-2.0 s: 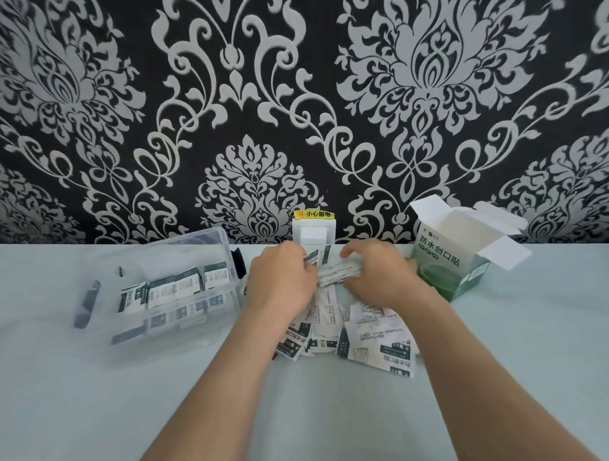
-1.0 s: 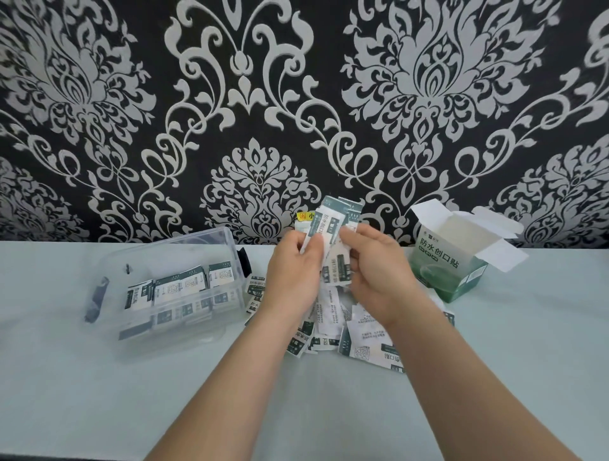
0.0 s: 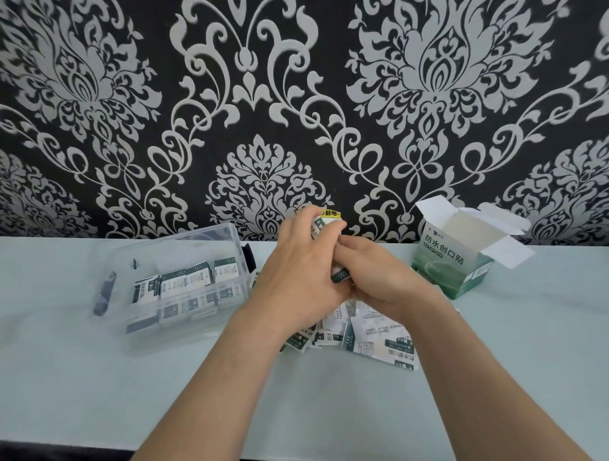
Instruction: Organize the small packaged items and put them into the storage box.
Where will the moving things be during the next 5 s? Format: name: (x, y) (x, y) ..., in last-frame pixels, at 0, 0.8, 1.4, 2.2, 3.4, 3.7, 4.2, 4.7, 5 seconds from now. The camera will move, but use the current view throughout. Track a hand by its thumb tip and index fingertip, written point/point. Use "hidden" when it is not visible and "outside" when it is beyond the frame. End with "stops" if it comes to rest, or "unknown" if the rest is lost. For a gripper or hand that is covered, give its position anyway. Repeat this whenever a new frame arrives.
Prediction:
stack of green-and-white bandage packets: (330, 249) (270, 213) (209, 258) (229, 268) stops
stack of green-and-white bandage packets: hidden hidden hidden hidden hidden hidden (312, 317) (332, 303) (321, 286)
left hand: (355, 281)/(345, 212) (271, 213)/(277, 218) (196, 256)/(199, 254) (207, 266)/(211, 266) (240, 243)/(259, 239) (306, 346)/(312, 303) (281, 325)/(305, 329) (339, 303)/(317, 270) (310, 288)/(310, 247)
right hand: (324, 253)/(314, 266) (277, 199)/(271, 221) (246, 239)/(239, 244) (238, 249)/(234, 243) (282, 268)/(280, 259) (324, 329)/(305, 274) (324, 324)/(304, 286) (347, 299)/(322, 294) (349, 288)/(329, 278)

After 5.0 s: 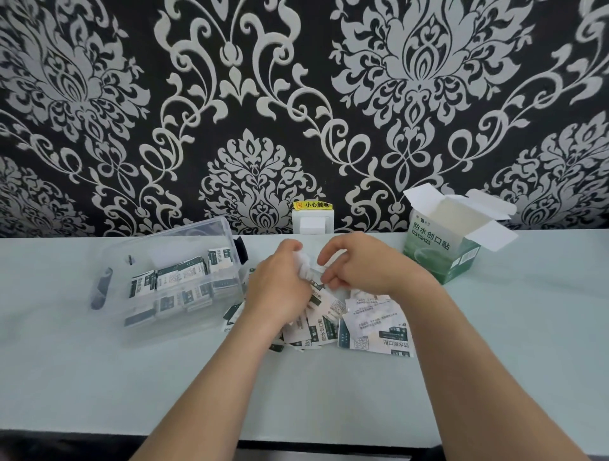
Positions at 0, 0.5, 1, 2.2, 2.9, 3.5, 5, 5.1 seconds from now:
stack of green-and-white bandage packets: (312, 276) (301, 237) (379, 236) (398, 230) (392, 236) (350, 250) (324, 240) (324, 242)
left hand: (301, 278)/(301, 238) (317, 238)/(320, 225) (319, 258)/(341, 235) (392, 324)/(385, 295) (375, 320)/(369, 296) (354, 269)/(360, 230) (319, 244)/(312, 230) (327, 243)/(311, 221)
right hand: (339, 277)/(320, 268) (322, 217)/(303, 257) (374, 218)/(361, 217) (396, 212)/(381, 204) (389, 220)/(378, 214) (342, 225)/(332, 234) (328, 217)/(316, 224) (320, 226)/(313, 224)

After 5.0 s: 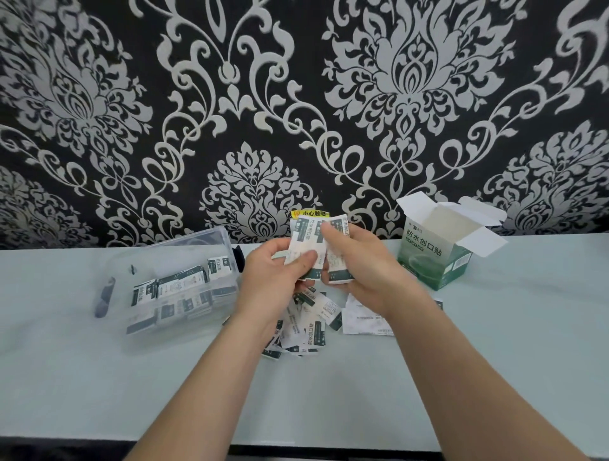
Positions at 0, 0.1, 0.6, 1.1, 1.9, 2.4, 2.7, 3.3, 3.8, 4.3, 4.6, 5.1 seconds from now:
stack of green-and-white bandage packets: (320, 248) (319, 250) (308, 266) (233, 233) (157, 270) (150, 287) (149, 294) (141, 290) stops
bunch of green-and-white bandage packets: hidden hidden hidden hidden hidden hidden hidden hidden (311, 301) (315, 281) (316, 269) (349, 255)
left hand: (315, 251)/(307, 239) (321, 251)/(307, 230) (334, 301)/(308, 221) (220, 236)/(193, 204) (100, 272)/(114, 254) (101, 283)/(116, 265) (96, 279)/(111, 262) (243, 298)/(271, 290) (307, 323)/(305, 293) (296, 261)/(302, 237) (298, 229)/(294, 202) (316, 274)/(323, 243)
right hand: (322, 225)/(311, 232) (315, 234)/(309, 232) (293, 279)/(276, 263) (226, 240)/(206, 225) (135, 273)/(144, 270) (146, 287)/(148, 278) (156, 279)/(152, 278) (274, 248)/(258, 247) (317, 319)/(308, 273) (326, 279)/(325, 276) (320, 265)/(318, 267) (352, 249)/(342, 256)

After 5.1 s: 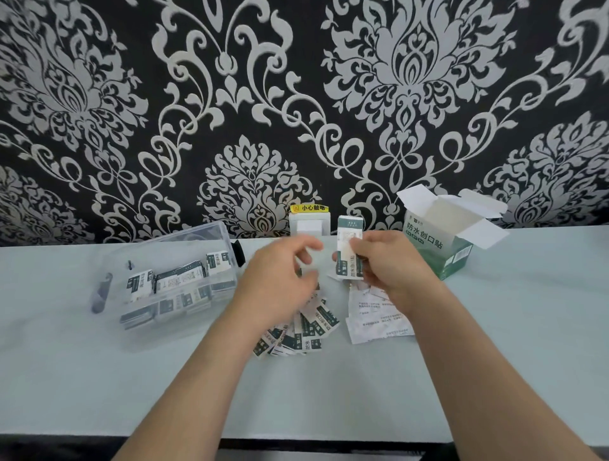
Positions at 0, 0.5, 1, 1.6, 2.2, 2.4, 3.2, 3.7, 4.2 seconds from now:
bunch of green-and-white bandage packets: (349, 248) (348, 259) (316, 260) (349, 256) (322, 255) (306, 255) (282, 263) (208, 265) (194, 261)
left hand: (316, 268)/(323, 236) (316, 276)/(325, 247) (310, 251)/(306, 212) (309, 333)/(318, 272) (302, 254)/(302, 209) (298, 242)/(288, 200) (254, 252)/(269, 211) (182, 265)/(185, 249) (176, 262)/(176, 246)
right hand: (352, 243)/(342, 249) (349, 259)/(349, 265) (324, 239)/(308, 261) (352, 249)/(340, 253) (339, 252)/(320, 253) (313, 236)/(290, 256) (269, 240)/(256, 252) (205, 233)/(202, 247) (197, 230)/(183, 239)

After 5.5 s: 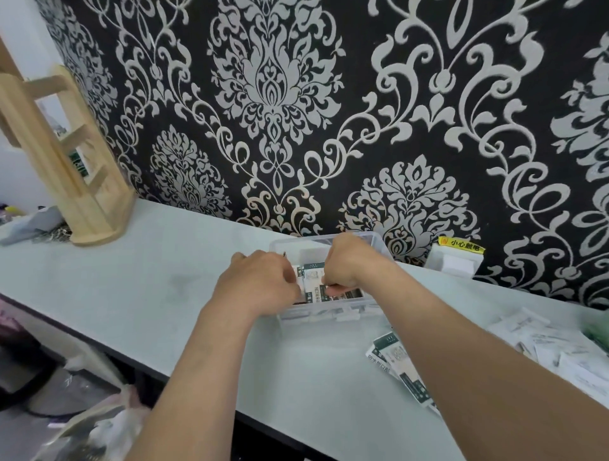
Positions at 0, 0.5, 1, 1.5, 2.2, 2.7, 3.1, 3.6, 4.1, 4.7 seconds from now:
bunch of white and green bandage packets: hidden hidden hidden (462, 371) (480, 345) (484, 282) (463, 276) (488, 310) (524, 310) (519, 328)
left hand: (295, 284)/(297, 278) (289, 283)/(294, 279) (292, 268)/(294, 267) (436, 370)/(446, 350) (469, 363)/(457, 327) (461, 284)/(468, 288) (442, 279)/(443, 284) (477, 311)/(461, 321) (501, 302)/(514, 300) (529, 335)/(515, 305)
right hand: (328, 273)/(327, 273) (331, 278)/(336, 272) (320, 261)/(328, 257) (447, 314)/(454, 303) (475, 343)/(467, 329) (463, 299)/(464, 287) (422, 328)/(420, 309) (489, 321)/(490, 325) (512, 298)/(497, 298) (495, 290)/(481, 302)

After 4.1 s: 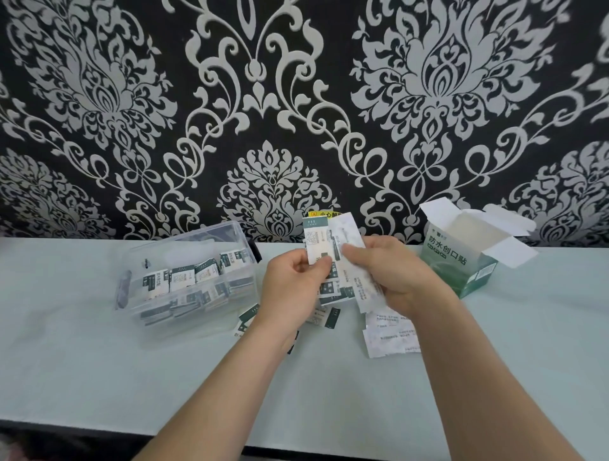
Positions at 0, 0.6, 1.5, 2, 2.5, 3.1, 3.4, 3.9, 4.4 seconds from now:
bunch of white and green bandage packets: (338, 259) (335, 275) (342, 286) (342, 274) (317, 281) (320, 274) (309, 282) (327, 281) (304, 268)
left hand: (328, 258)/(335, 253) (348, 279)/(343, 257) (368, 323)/(341, 206) (363, 312)/(353, 226) (259, 331)/(296, 311) (293, 351)/(295, 339) (291, 268)/(295, 252) (356, 317)/(344, 211) (300, 262)/(314, 246)
right hand: (340, 252)/(332, 255) (326, 249)/(314, 262) (330, 292)/(323, 288) (327, 278)/(318, 278) (327, 292)/(309, 292) (319, 281)/(307, 267) (296, 254)/(280, 259) (301, 245)/(303, 264) (318, 282)/(291, 263)

